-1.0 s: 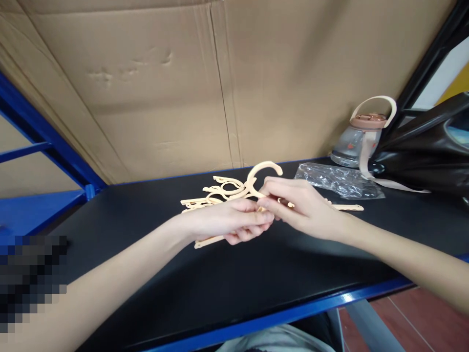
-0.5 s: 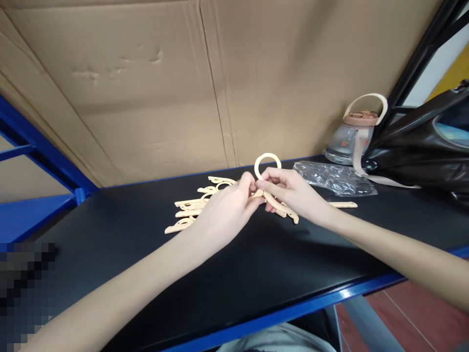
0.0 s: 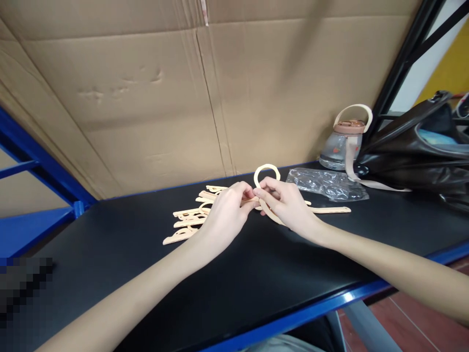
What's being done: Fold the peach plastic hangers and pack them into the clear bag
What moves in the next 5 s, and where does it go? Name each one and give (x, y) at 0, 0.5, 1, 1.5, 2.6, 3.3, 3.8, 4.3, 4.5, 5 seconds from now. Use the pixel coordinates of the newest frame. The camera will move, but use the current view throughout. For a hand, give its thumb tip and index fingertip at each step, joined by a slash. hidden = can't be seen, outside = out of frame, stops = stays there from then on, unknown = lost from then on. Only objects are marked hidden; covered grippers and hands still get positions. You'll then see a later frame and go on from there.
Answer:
peach plastic folding hanger: (262, 198) (287, 192) (259, 208) (247, 223) (254, 222) (272, 211) (276, 215) (276, 215) (276, 215) hidden
peach plastic folding hanger: (202, 207) (202, 207) (202, 207) (202, 207) (202, 207) (202, 207) (213, 207) (231, 202) (222, 209) (183, 253)
left hand: (255, 199)/(254, 205) (283, 214)/(288, 216) (240, 191)/(259, 205) (254, 212)/(250, 230) (257, 214)/(241, 231) (229, 212)/(229, 204) (232, 211)/(236, 208) (217, 205)/(222, 178) (235, 214)/(230, 192) (246, 221)/(247, 229)
right hand: (255, 191)/(259, 201) (274, 172)/(269, 184) (269, 198)/(261, 202) (261, 217)/(253, 219) (271, 218)/(269, 226) (270, 198)/(267, 192) (263, 199)/(256, 195) (280, 170)/(284, 163) (270, 182)/(271, 177) (259, 216)/(255, 215)

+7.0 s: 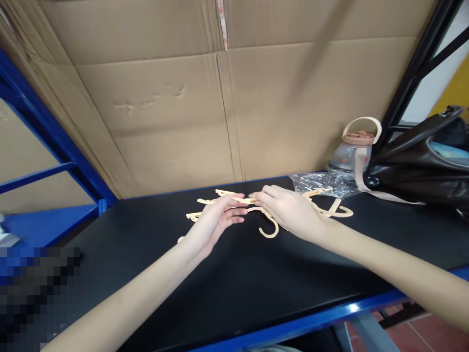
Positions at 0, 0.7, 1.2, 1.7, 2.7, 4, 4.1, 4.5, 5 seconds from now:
peach plastic folding hanger: (282, 200) (299, 205) (300, 205) (300, 205) (293, 215) (275, 192) (268, 200) (246, 215) (242, 244)
left hand: (237, 198)/(244, 196) (246, 224)/(244, 236) (231, 217)/(235, 223) (233, 218)/(238, 220) (246, 212)/(252, 218) (271, 191)/(258, 194) (264, 201)/(250, 204) (260, 218)/(255, 210) (243, 227)/(239, 241)
right hand: (259, 203)/(255, 203) (256, 214)/(256, 224) (259, 214)/(260, 220) (268, 216)/(260, 218) (259, 224)/(256, 225) (291, 192)/(276, 200) (271, 202)/(262, 210) (262, 214)/(256, 221) (252, 242)/(257, 258)

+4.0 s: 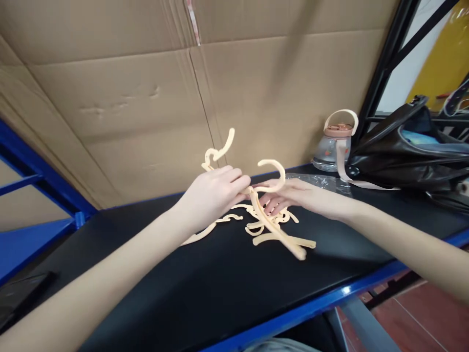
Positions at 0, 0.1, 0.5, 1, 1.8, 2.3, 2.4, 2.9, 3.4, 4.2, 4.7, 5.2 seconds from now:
peach plastic folding hanger: (253, 193) (246, 201) (226, 219) (224, 249) (227, 211) (233, 186) (234, 185) (297, 196) (261, 196) (249, 217) (254, 218) (258, 210)
left hand: (250, 192)/(238, 196) (244, 202)/(230, 207) (239, 221)/(235, 213) (222, 232)/(219, 247) (229, 176)/(246, 182) (225, 181)/(218, 203) (227, 179)/(223, 200) (251, 208)/(250, 205) (265, 213)/(265, 219) (251, 221)/(247, 231) (256, 225)/(248, 238) (235, 220)/(241, 227)
right hand: (269, 192)/(256, 201) (249, 204)/(241, 212) (241, 217)/(236, 224) (233, 246)/(238, 262) (219, 208)/(217, 207) (244, 195)/(235, 196) (242, 191)/(237, 197) (268, 159)/(260, 158) (289, 143)/(295, 117) (267, 221)/(261, 225) (270, 227)/(266, 232) (271, 225)/(270, 232)

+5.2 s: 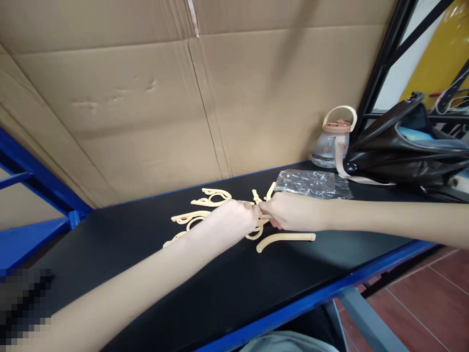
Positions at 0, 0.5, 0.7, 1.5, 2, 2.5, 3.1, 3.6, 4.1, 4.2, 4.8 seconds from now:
peach plastic folding hanger: (260, 205) (270, 203) (227, 230) stops
peach plastic folding hanger: (213, 198) (213, 198) (213, 198) (198, 192) (243, 184) (267, 214) (271, 217) (302, 200) (255, 203) (232, 190) (209, 194)
peach plastic folding hanger: (188, 226) (188, 226) (196, 222) (177, 234) (167, 229) stops
left hand: (237, 216)/(243, 223) (252, 203)/(249, 195) (219, 215)/(222, 208) (172, 213)/(180, 206) (229, 200)/(235, 176) (226, 186)/(228, 200) (238, 183)/(242, 190) (244, 189)/(244, 192) (269, 203)/(266, 204) (252, 194)/(248, 194) (215, 186)/(212, 185)
right hand: (274, 220)/(272, 227) (266, 190)/(257, 183) (260, 193)/(254, 184) (205, 194)/(205, 196) (250, 168)/(243, 170) (257, 208)/(251, 210) (251, 186)/(251, 190) (260, 167)/(259, 179) (253, 144)/(249, 162) (251, 168)/(253, 181) (258, 200)/(256, 198)

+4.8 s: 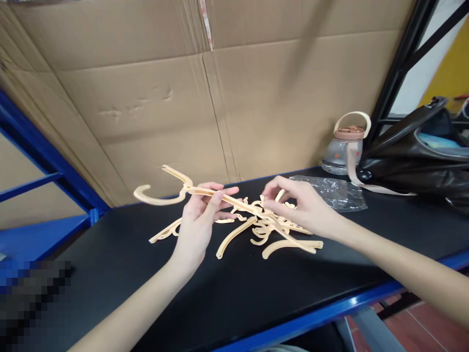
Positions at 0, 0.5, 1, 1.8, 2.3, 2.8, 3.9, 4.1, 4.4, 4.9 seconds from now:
peach plastic folding hanger: (220, 198) (199, 210) (192, 274) (222, 263) (190, 253) (225, 244) (234, 222) (235, 224) (237, 245) (235, 239)
left hand: (226, 191)/(222, 189) (258, 228)/(268, 228) (243, 231)/(239, 234) (240, 217)/(243, 223) (238, 209)/(235, 221) (216, 194)/(219, 199) (236, 212)/(238, 238) (240, 227)/(231, 253) (230, 233)/(243, 255) (247, 252)/(238, 259)
right hand: (267, 206)/(265, 204) (252, 210)/(260, 210) (256, 225)/(262, 235) (256, 207)/(259, 202) (258, 199)/(256, 196) (221, 253)/(225, 244) (238, 227)/(237, 237) (254, 233)/(251, 237) (256, 236)/(248, 237) (265, 221)/(262, 225)

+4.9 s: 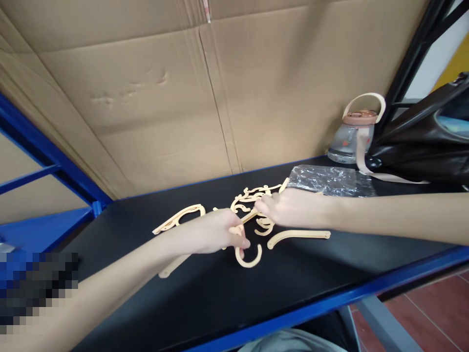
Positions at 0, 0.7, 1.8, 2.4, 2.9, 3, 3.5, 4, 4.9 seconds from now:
peach plastic folding hanger: (238, 230) (241, 212) (259, 194) (248, 208) (248, 208) (248, 208) hidden hidden hidden
peach plastic folding hanger: (181, 218) (181, 218) (181, 218) (191, 227) (190, 215) (195, 203) (243, 212) (245, 209) (186, 266)
left hand: (251, 243)/(242, 250) (246, 208)/(243, 206) (217, 194)/(222, 198) (213, 206)/(210, 195) (195, 215)/(195, 219) (201, 211)/(203, 211) (230, 242)/(248, 231) (219, 223)/(234, 216) (247, 222)/(247, 237)
right hand: (269, 211)/(265, 215) (242, 213)/(245, 216) (265, 192)/(267, 204) (268, 184)/(265, 180) (265, 203)/(260, 201) (265, 200)/(257, 197) (270, 230)/(256, 199) (280, 199)/(275, 194) (278, 185)/(284, 165)

